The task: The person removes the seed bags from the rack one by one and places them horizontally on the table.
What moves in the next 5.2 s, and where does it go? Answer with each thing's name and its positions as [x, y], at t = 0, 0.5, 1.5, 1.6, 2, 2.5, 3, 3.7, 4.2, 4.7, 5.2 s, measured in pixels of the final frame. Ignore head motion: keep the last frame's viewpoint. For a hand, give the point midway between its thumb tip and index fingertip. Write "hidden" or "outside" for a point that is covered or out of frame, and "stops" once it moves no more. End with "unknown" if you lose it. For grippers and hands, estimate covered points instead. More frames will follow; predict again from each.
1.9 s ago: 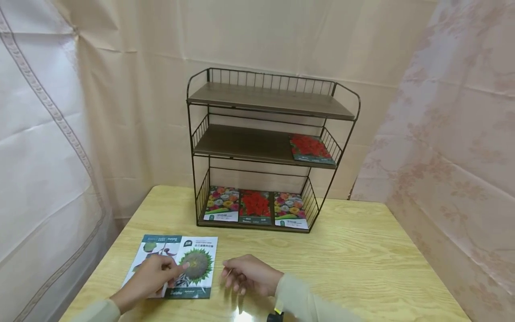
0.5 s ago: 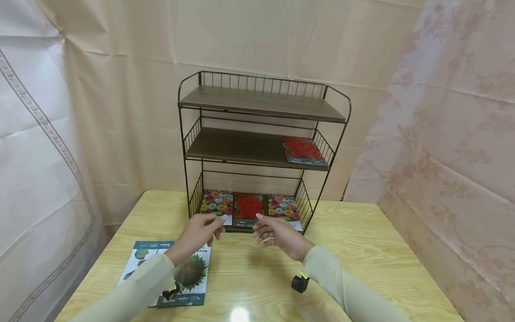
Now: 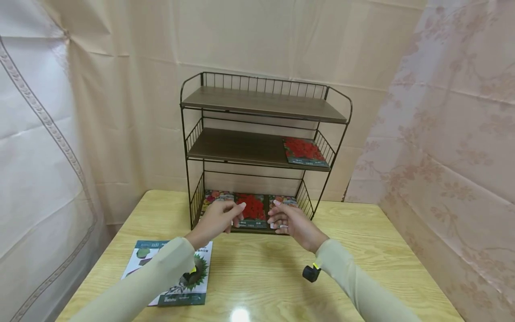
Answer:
red flower seed packet: [305, 152] [305, 152] [305, 152] [305, 152] [304, 152] [305, 149] [306, 150] [308, 152] [309, 155] [307, 162] [301, 168]
left hand: [244, 212] [267, 201] [293, 182] [295, 181] [293, 176] [296, 170] [297, 171] [295, 175] [293, 183] [291, 190] [282, 196]
right hand: [273, 208] [294, 193] [324, 172] [324, 170] [322, 170] [322, 170] [321, 172] [323, 176] [324, 182] [322, 193] [318, 200]

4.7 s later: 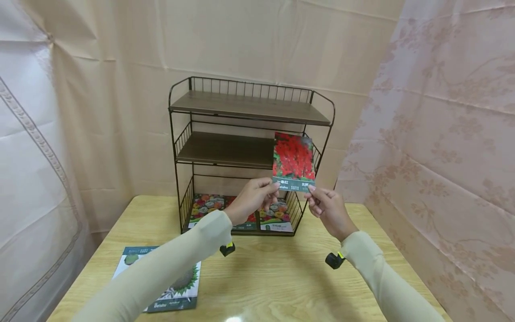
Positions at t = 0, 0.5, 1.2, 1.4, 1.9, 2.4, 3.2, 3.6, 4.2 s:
red flower seed packet: [294, 163] [288, 168] [280, 182] [277, 186] [270, 197] [263, 209] [248, 223] [240, 230] [228, 241]
left hand: [279, 190] [271, 196] [261, 213] [258, 218] [250, 231] [243, 245] [229, 257] [219, 264] [208, 275]
right hand: [309, 192] [305, 199] [300, 216] [297, 221] [292, 233] [286, 248] [271, 257] [261, 264] [249, 272]

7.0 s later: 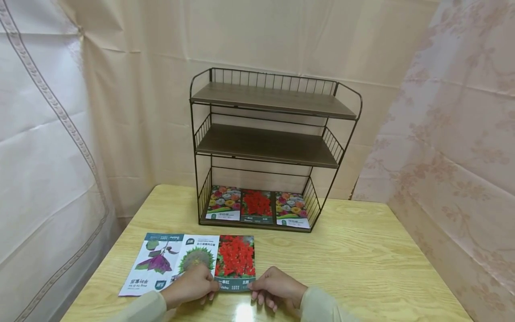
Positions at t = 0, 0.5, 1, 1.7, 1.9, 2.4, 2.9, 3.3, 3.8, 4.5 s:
left hand: [218, 292] [218, 293] [219, 270] [221, 232] [219, 226] [215, 218] [213, 219] [214, 221] stops
right hand: [252, 293] [256, 291] [258, 288] [251, 246] [250, 237] [244, 226] [238, 219] [235, 219] [236, 219] [235, 225]

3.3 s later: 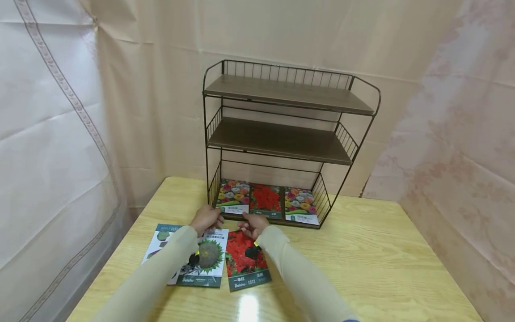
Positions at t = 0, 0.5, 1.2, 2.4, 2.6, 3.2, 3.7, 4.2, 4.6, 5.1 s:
multicolored flower seed packet: [233, 197] [234, 197] [234, 203] [240, 208] [242, 210] [246, 215] [251, 221] [257, 225] [262, 230] [269, 236]
left hand: [224, 215] [225, 215] [222, 217] [229, 228] [232, 231] [237, 238] [242, 245] [247, 250] [252, 256] [259, 263]
right hand: [244, 214] [245, 214] [244, 219] [258, 224] [261, 226] [268, 234] [274, 242] [280, 246] [285, 252] [293, 260]

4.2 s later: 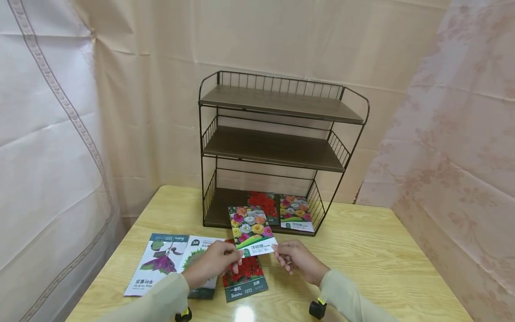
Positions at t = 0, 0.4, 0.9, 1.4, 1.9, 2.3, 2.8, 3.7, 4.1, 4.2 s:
multicolored flower seed packet: [253, 232] [257, 236] [264, 243] [270, 246] [276, 252] [278, 256] [282, 261] [282, 266] stops
left hand: [243, 258] [248, 263] [254, 270] [260, 275] [264, 281] [266, 285] [271, 290] [272, 296] stops
right hand: [275, 252] [281, 259] [288, 266] [294, 274] [298, 282] [300, 286] [306, 293] [304, 296] stops

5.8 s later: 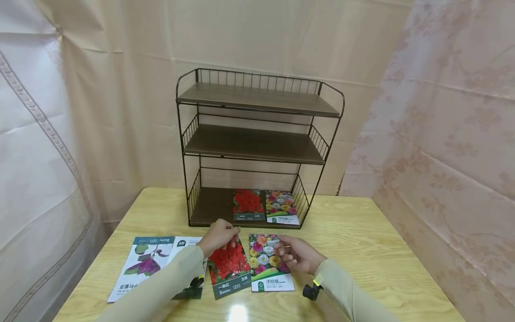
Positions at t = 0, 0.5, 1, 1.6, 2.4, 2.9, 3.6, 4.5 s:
red flower seed packet: [249, 205] [249, 205] [249, 205] [247, 205] [245, 208] [247, 210] [247, 207] [253, 216]
left hand: [239, 235] [237, 221] [239, 220] [238, 223] [238, 223] [237, 221] [238, 224] [243, 237]
right hand: [278, 241] [264, 225] [259, 218] [256, 219] [257, 225] [257, 224] [263, 222] [271, 235]

